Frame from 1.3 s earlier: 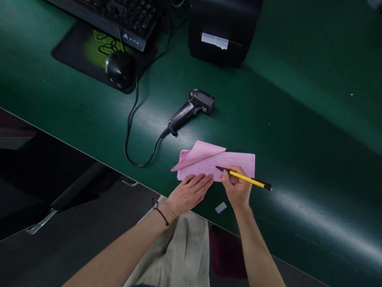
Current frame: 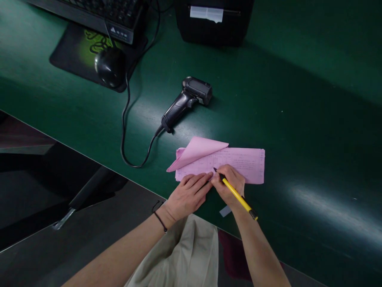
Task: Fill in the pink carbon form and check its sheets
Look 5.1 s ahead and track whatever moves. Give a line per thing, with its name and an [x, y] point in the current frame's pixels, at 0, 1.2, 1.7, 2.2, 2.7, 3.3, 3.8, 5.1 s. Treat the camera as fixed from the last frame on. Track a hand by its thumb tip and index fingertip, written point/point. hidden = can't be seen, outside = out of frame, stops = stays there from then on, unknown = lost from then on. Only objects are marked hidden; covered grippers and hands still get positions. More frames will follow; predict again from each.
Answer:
yellow pen with black ends: [236, 194] [237, 195] [236, 195] [239, 194] [240, 195] [239, 194] [240, 194] [328, 255]
left hand: [205, 194]/[214, 184] [206, 193]/[214, 182] [206, 193]/[215, 182] [206, 193]/[214, 182] [206, 193]/[215, 181] [205, 193]/[214, 181] [206, 193]/[214, 181] [202, 205]/[217, 191]
right hand: [217, 175]/[216, 178] [219, 176]/[218, 180] [220, 174]/[218, 178] [220, 175]/[218, 179] [221, 174]/[219, 175] [221, 174]/[219, 176] [221, 174]/[219, 177] [291, 215]/[289, 201]

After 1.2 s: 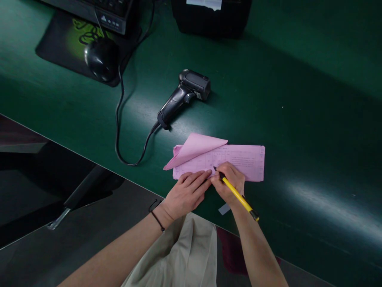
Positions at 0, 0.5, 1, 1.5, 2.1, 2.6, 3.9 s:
yellow pen with black ends: [236, 194] [236, 193] [238, 193] [240, 193] [238, 192] [239, 193] [333, 256]
left hand: [204, 192]/[213, 180] [204, 192]/[213, 180] [204, 191]/[213, 180] [204, 191]/[213, 179] [204, 191]/[213, 179] [204, 191]/[213, 179] [200, 204]/[215, 189]
right hand: [218, 174]/[217, 178] [219, 172]/[217, 176] [219, 173]/[217, 177] [220, 172]/[218, 173] [219, 172]/[218, 174] [219, 172]/[218, 175] [294, 214]/[292, 200]

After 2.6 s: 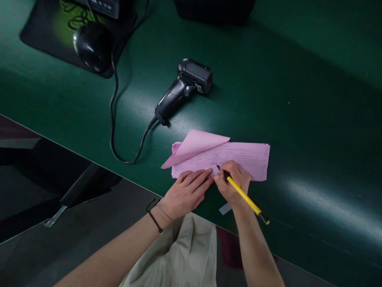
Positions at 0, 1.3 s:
yellow pen with black ends: [243, 195] [354, 273]
left hand: [204, 191]/[214, 179] [200, 207]/[217, 191]
right hand: [221, 172]/[220, 175] [309, 223]/[306, 207]

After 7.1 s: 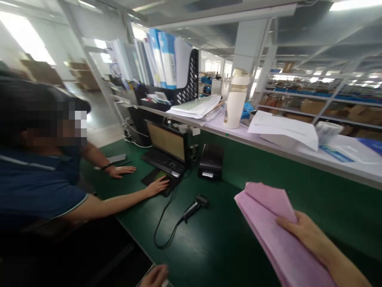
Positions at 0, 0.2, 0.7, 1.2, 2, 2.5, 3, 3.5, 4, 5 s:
pink carbon form: [279, 235] [215, 245] [181, 250] [180, 242] [184, 261] [181, 260] [186, 263] [187, 265] stops
left hand: [172, 257]/[173, 261] [183, 244]/[195, 242] [174, 246]/[175, 236] [171, 245]/[170, 236] [164, 244]/[166, 237] [176, 280]/[187, 267] [161, 285]/[166, 265] outside/[168, 274] outside/[171, 277] outside/[171, 273]
right hand: [276, 215]/[273, 214] [213, 233]/[213, 231] [195, 249]/[197, 244] [197, 254]/[196, 251] [200, 265]/[200, 262] [199, 270]/[198, 259] [201, 274]/[201, 258] [206, 277]/[206, 259] stops

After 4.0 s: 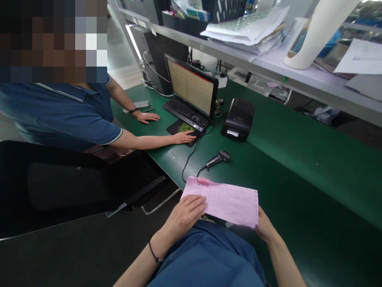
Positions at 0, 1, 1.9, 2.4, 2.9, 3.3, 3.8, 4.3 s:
pink carbon form: [222, 203] [220, 202] [221, 200] [221, 200] [220, 203] [218, 206] [218, 206] [225, 211]
left hand: [203, 213]/[209, 206] [204, 212]/[208, 203] [200, 209]/[207, 203] [200, 208]/[204, 202] [198, 201]/[200, 198] [192, 186]/[194, 185] [189, 187]/[189, 187] unknown
right hand: [240, 214]/[237, 202] [240, 213]/[236, 201] [240, 213]/[236, 201] [240, 213]/[235, 202] [240, 211]/[234, 203] [237, 218]/[232, 209] [239, 217]/[233, 207] [249, 223]/[242, 211]

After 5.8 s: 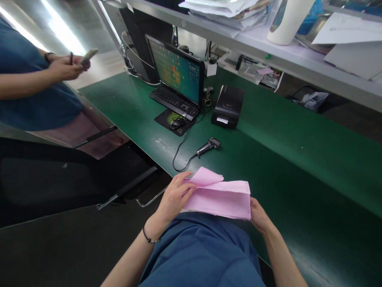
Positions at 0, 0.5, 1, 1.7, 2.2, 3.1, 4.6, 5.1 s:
left hand: [194, 188]/[196, 187] [186, 179]/[188, 181] [198, 211]/[200, 194] [187, 177]/[187, 177] [183, 175]/[183, 176] [196, 219]/[197, 193] [182, 177]/[182, 182] [183, 177]/[183, 180]

